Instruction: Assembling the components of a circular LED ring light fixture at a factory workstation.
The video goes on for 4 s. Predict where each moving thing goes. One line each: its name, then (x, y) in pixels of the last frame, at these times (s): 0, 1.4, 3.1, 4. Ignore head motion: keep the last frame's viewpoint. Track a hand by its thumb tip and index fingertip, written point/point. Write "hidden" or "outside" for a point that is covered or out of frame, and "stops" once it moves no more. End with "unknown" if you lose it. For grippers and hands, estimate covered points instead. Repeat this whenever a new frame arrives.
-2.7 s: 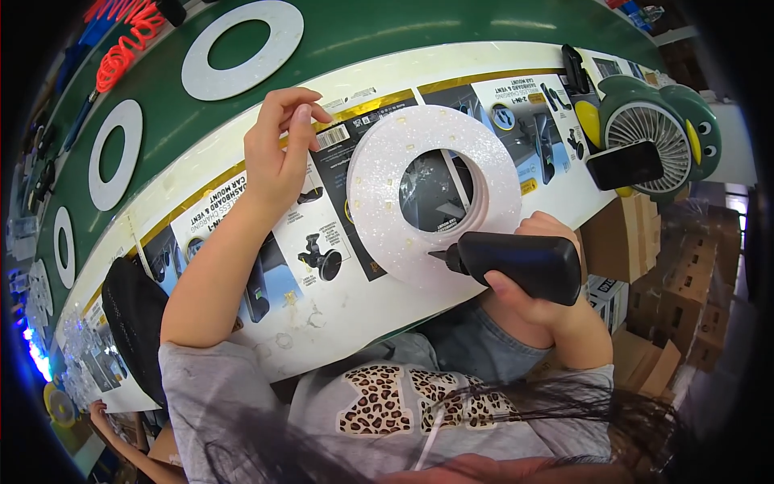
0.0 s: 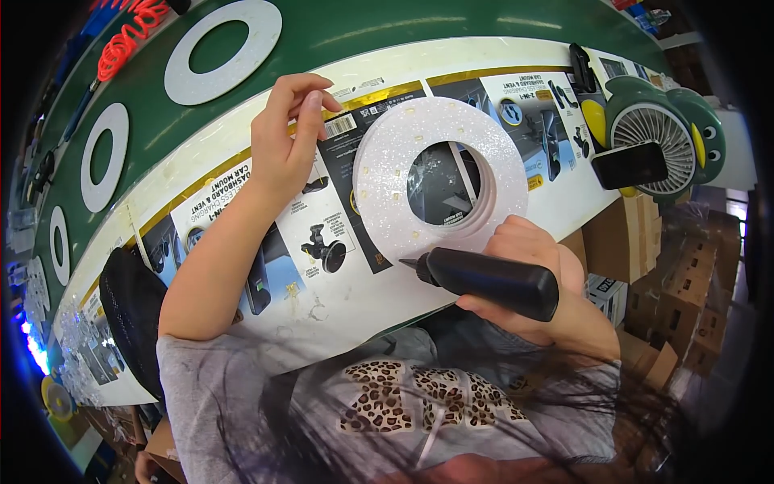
black glue bottle: (486, 281) (573, 227) (480, 129) (451, 136)
white glittery ring: (438, 184) (463, 99) outside outside
left hand: (315, 96)/(326, 86) (377, 170)/(425, 124) (349, 67)/(359, 58) unknown
right hand: (455, 301)/(474, 268) (561, 242)/(560, 198) (450, 143)/(452, 133) (425, 162)/(420, 126)

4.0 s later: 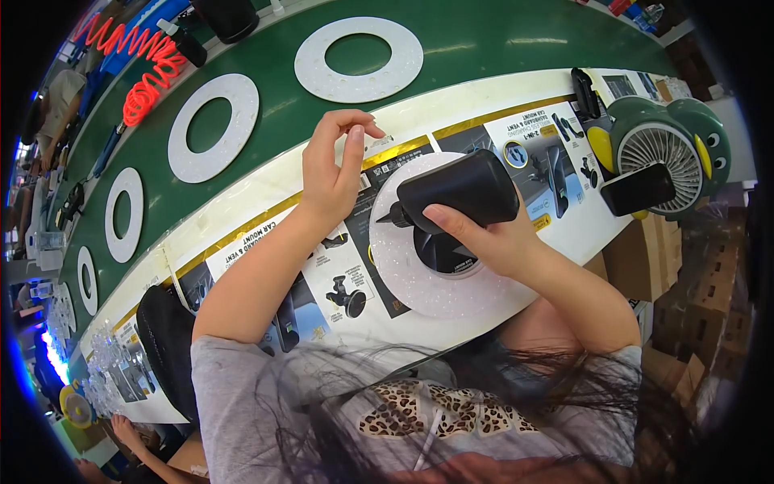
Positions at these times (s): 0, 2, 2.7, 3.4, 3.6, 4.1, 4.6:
black glue bottle: (453, 194) (450, 226) (474, 222) (473, 218) (480, 215) (491, 233) (486, 233)
right hand: (431, 221)/(425, 186) (422, 255)/(426, 234) (449, 253)/(451, 229) (447, 248)/(447, 222) (452, 245)/(457, 223) (467, 268)/(472, 243) (462, 268)/(469, 247)

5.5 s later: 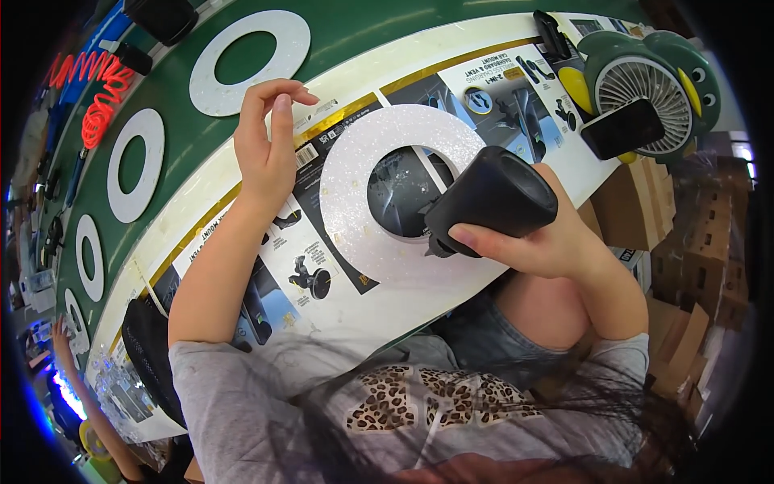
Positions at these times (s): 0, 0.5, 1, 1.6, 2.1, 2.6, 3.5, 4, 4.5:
black glue bottle: (490, 201) (489, 204) (477, 242) (473, 240) (454, 241) (453, 235) (533, 195) (546, 188) (544, 184)
right hand: (458, 241)/(468, 214) (455, 241)/(470, 217) (447, 279)/(472, 257) (442, 283)/(464, 256) (424, 282)/(446, 257) (431, 279)/(437, 248) (504, 221)/(506, 201) (516, 210)/(521, 192) (511, 207)/(517, 185)

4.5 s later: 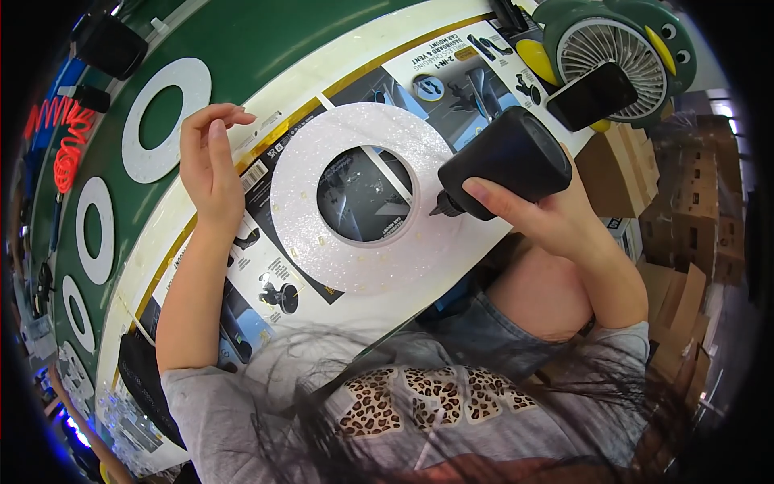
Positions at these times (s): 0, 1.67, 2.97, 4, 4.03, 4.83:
black glue bottle: (503, 166) (522, 185) (516, 187) (595, 102) (591, 99) (508, 125)
white glittery ring: (364, 195) (364, 195) (376, 188) (247, 30) (239, 35) outside
right hand: (468, 196)/(473, 171) (494, 211)/(497, 190) (485, 220)/(488, 194) (600, 104)/(575, 89) (594, 99)/(572, 86) (483, 168)/(477, 140)

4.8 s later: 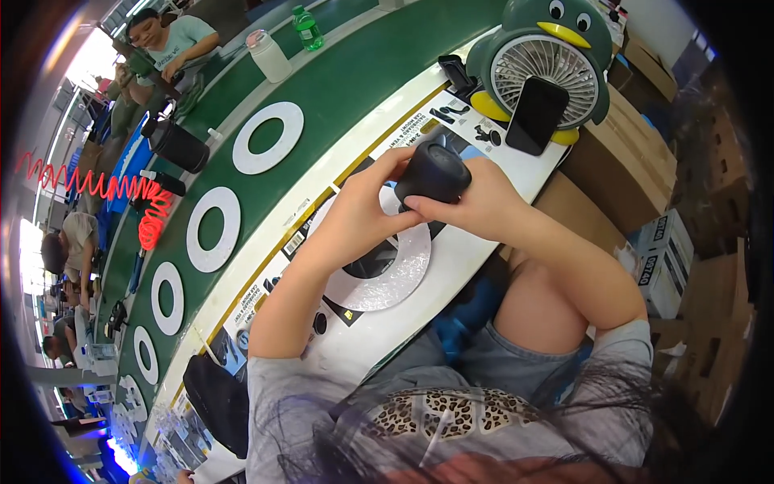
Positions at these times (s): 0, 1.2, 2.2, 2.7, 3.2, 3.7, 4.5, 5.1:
black glue bottle: (432, 175) (401, 196) (403, 196) (408, 197) (412, 198) (412, 199) (438, 201) (444, 215)
left hand: (424, 215)/(418, 154) (412, 231)/(395, 180) (415, 229)/(395, 184) (417, 230)/(399, 186) (418, 235)/(401, 183) (418, 231)/(396, 194) (416, 232)/(406, 189) (435, 382)/(431, 372)
right hand: (416, 210)/(423, 193) (485, 108)/(490, 83) (472, 135)/(486, 176) (434, 230)/(434, 190) (421, 227)/(433, 201) (421, 227)/(431, 200) (427, 236)/(432, 214) (427, 236)/(430, 224)

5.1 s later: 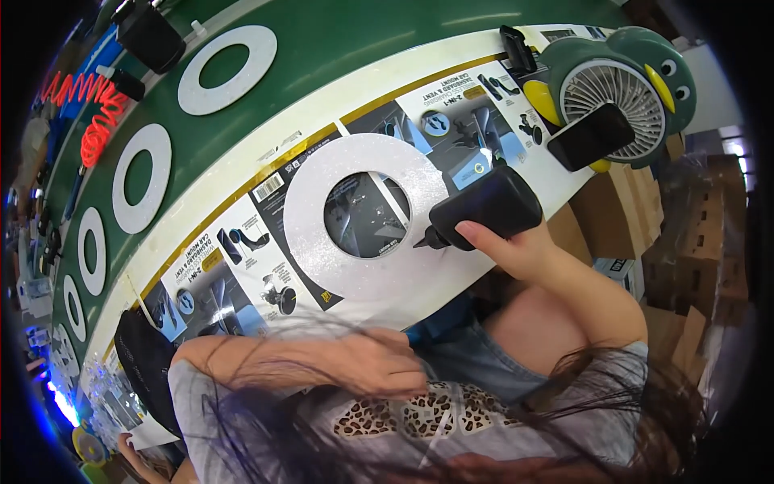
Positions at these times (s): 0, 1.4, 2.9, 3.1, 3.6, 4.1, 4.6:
black glue bottle: (484, 212) (448, 239) (447, 269) stops
right hand: (456, 231)/(460, 215) (415, 274)/(424, 242) (424, 302)/(426, 269) (422, 306)/(426, 272) (424, 307)/(429, 274) (422, 307)/(428, 274) (421, 305)/(422, 270)

